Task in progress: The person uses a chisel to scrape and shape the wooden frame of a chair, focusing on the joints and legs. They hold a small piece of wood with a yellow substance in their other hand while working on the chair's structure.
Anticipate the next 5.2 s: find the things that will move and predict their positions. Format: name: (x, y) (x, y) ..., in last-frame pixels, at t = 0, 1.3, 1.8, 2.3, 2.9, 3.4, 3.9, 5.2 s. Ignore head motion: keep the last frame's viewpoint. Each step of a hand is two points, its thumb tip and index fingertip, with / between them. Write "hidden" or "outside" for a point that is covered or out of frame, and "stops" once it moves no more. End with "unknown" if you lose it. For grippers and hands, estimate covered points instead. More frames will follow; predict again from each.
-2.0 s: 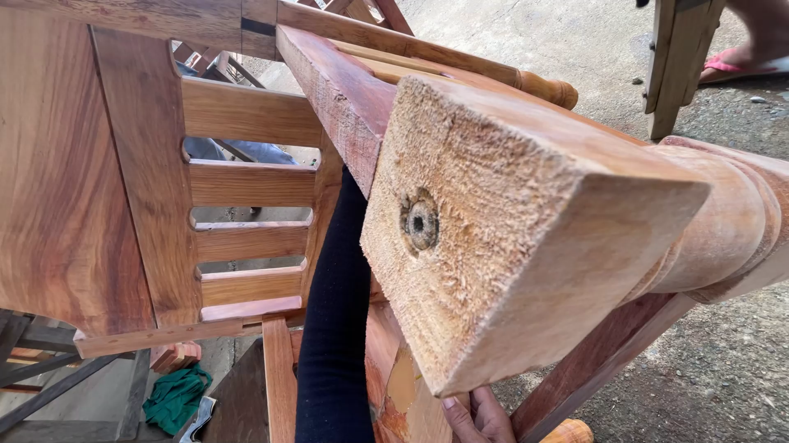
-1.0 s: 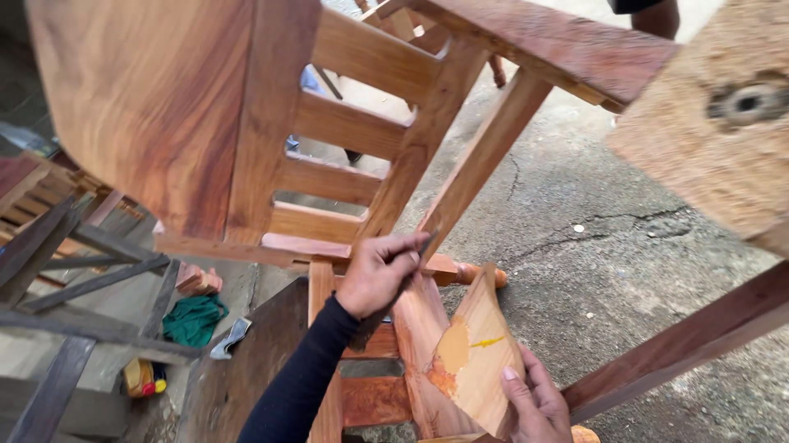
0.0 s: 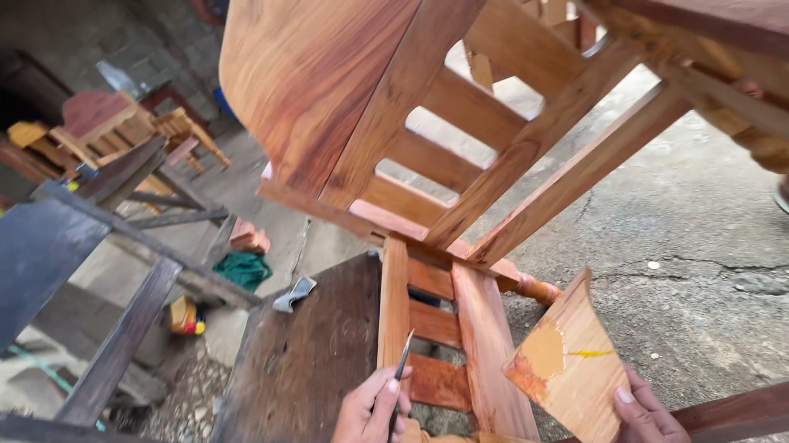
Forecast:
wooden-handled chisel: (396, 388) (311, 435) (356, 427) outside (393, 419) (408, 391) (434, 392) hidden
wood offcut with yellow putty: (572, 364) hidden hidden hidden (605, 395) (652, 435) outside outside
left hand: (394, 382)/(408, 375) (313, 440)/(310, 418) (363, 439)/(353, 419) outside/(332, 432) (395, 440)/(395, 429) (414, 394)/(410, 373) (432, 407)/(423, 386) unknown

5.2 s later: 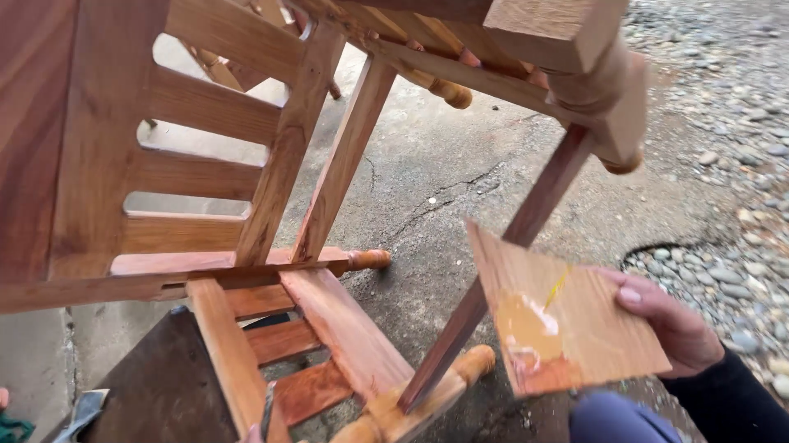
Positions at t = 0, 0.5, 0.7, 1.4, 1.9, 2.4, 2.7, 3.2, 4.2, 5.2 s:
wooden-handled chisel: hidden hidden hidden (308, 252) outside outside outside outside outside outside
wood offcut with yellow putty: (561, 320) (588, 315) (635, 382) outside outside outside outside (740, 82) (575, 107) (589, 115)
right hand: (624, 293)/(568, 278) (693, 310)/(622, 307) (782, 399)/(727, 377) outside outside outside outside outside/(747, 101) (640, 75)/(588, 118) (657, 81)/(604, 123)

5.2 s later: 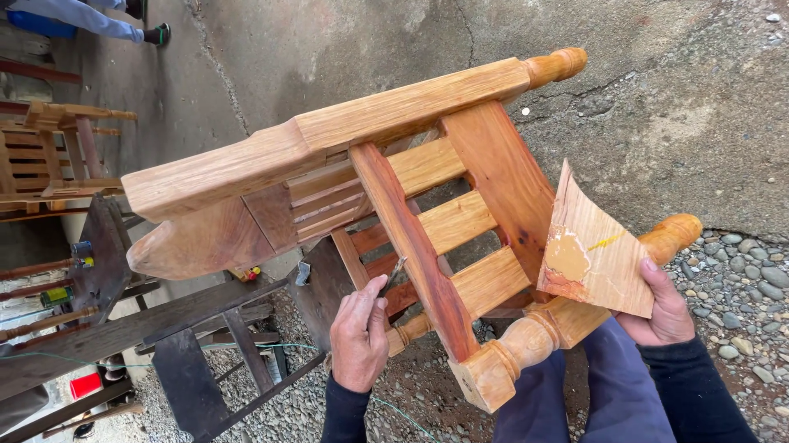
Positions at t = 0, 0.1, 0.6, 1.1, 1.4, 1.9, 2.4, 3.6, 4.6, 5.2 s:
wooden-handled chisel: (380, 295) (380, 294) (395, 280) (435, 282) (419, 243) (389, 182) (385, 183) (383, 179) (403, 214) (438, 217)
wood offcut with yellow putty: (589, 250) (589, 250) (600, 244) (592, 241) (583, 235) (568, 235) (574, 227) (564, 226) (556, 212) (559, 189)
left hand: (381, 300)/(382, 277) (382, 298)/(384, 276) (393, 287)/(397, 261) (431, 277)/(444, 263) (424, 248)/(435, 223) (425, 178)/(435, 161) (426, 180)/(430, 168) (426, 172)/(427, 165) (423, 209)/(424, 199) (443, 225)/(441, 212)
right hand: (647, 261)/(615, 241) (646, 263)/(615, 243) (656, 258)/(623, 238) (647, 252)/(613, 230) (634, 247)/(601, 230) (614, 245)/(588, 230) (620, 238)/(591, 222) (613, 235)/(581, 219) (607, 222)/(581, 208) (632, 186)/(580, 183)

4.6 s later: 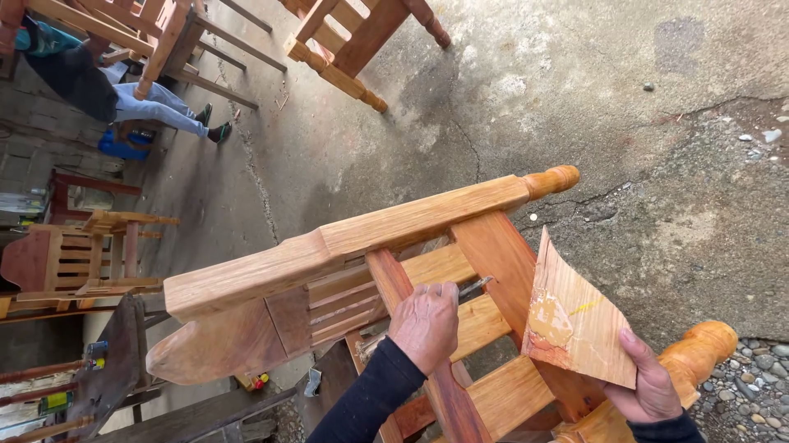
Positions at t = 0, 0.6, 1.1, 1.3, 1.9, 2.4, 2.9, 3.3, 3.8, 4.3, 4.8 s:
wooden-handled chisel: (425, 316) (460, 325) (508, 346) (520, 347) (533, 342) (530, 335) (535, 343) (537, 352) (535, 374) (522, 362) (525, 360)
wood offcut with yellow putty: (574, 320) (575, 298) (586, 243) (587, 241) (577, 237) (568, 243) (563, 254) (567, 255) (571, 241) (573, 251) (575, 256)
left hand: (445, 312)/(446, 303) (466, 333)/(464, 320) (503, 350)/(512, 324) (519, 350)/(528, 332) (542, 359)/(522, 310) (542, 354)/(520, 313) (547, 360)/(528, 324) (550, 374)/(533, 335) (543, 391)/(527, 354) (539, 374)/(512, 341) (544, 371)/(511, 338)
right hand: (626, 335)/(599, 317) (645, 302)/(594, 294) (668, 237)/(610, 227) (669, 234)/(610, 225) (650, 231)/(595, 216) (624, 253)/(590, 230) (615, 265)/(578, 239) (621, 262)/(580, 236) (626, 255)/(587, 226) (624, 262)/(583, 236) (628, 266)/(585, 238)

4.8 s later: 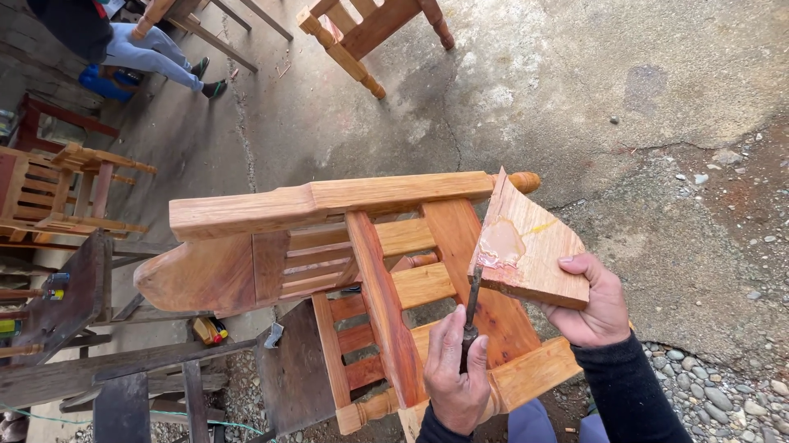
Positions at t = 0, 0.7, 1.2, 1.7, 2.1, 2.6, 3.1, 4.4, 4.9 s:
wooden-handled chisel: (469, 326) (470, 333) (466, 333) (477, 353) (480, 341) (476, 349) (475, 362) (474, 329) (475, 338)
left hand: (482, 338)/(459, 307) (479, 351)/(470, 318) (473, 360)/(464, 326) (471, 350)/(478, 320) (471, 338)/(474, 318) (468, 348)/(472, 325) (468, 361)/(473, 338) (484, 336)/(471, 312) (483, 355)/(475, 329)
right hand: (566, 261)/(538, 235) (564, 269)/(545, 246) (570, 270)/(552, 245) (568, 275)/(545, 249) (567, 277)/(543, 250) (566, 278)/(542, 256) (565, 282)/(544, 262) (571, 276)/(550, 252) (573, 277)/(549, 254)

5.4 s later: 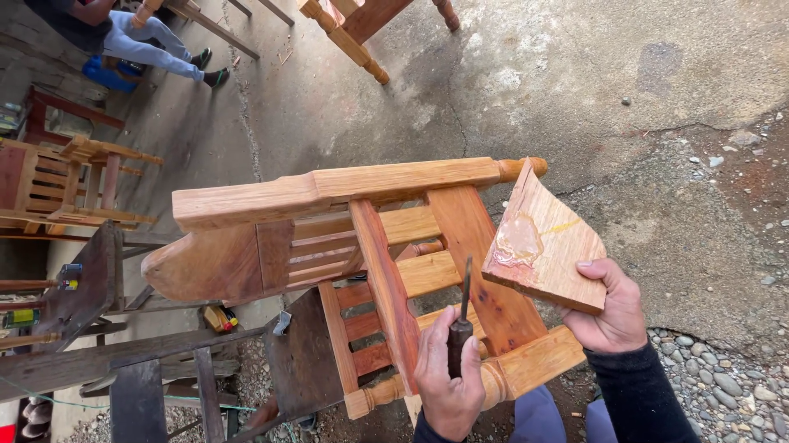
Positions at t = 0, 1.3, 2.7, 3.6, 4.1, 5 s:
wooden-handled chisel: (461, 325) (467, 325) (418, 316) (413, 300) (413, 302) (420, 308)
wood offcut with yellow putty: (544, 244) (551, 242) (566, 227) (559, 231) (555, 235) (553, 241)
left hand: (467, 343)/(448, 308) (470, 329)/(457, 294) (442, 313)/(447, 286) (458, 293)/(452, 284) (459, 294)/(452, 288) (469, 306)/(461, 292)
right hand: (585, 264)/(561, 236) (592, 268)/(571, 238) (586, 280)/(589, 228) (568, 284)/(574, 238) (562, 289)/(571, 246) (558, 295)/(570, 252)

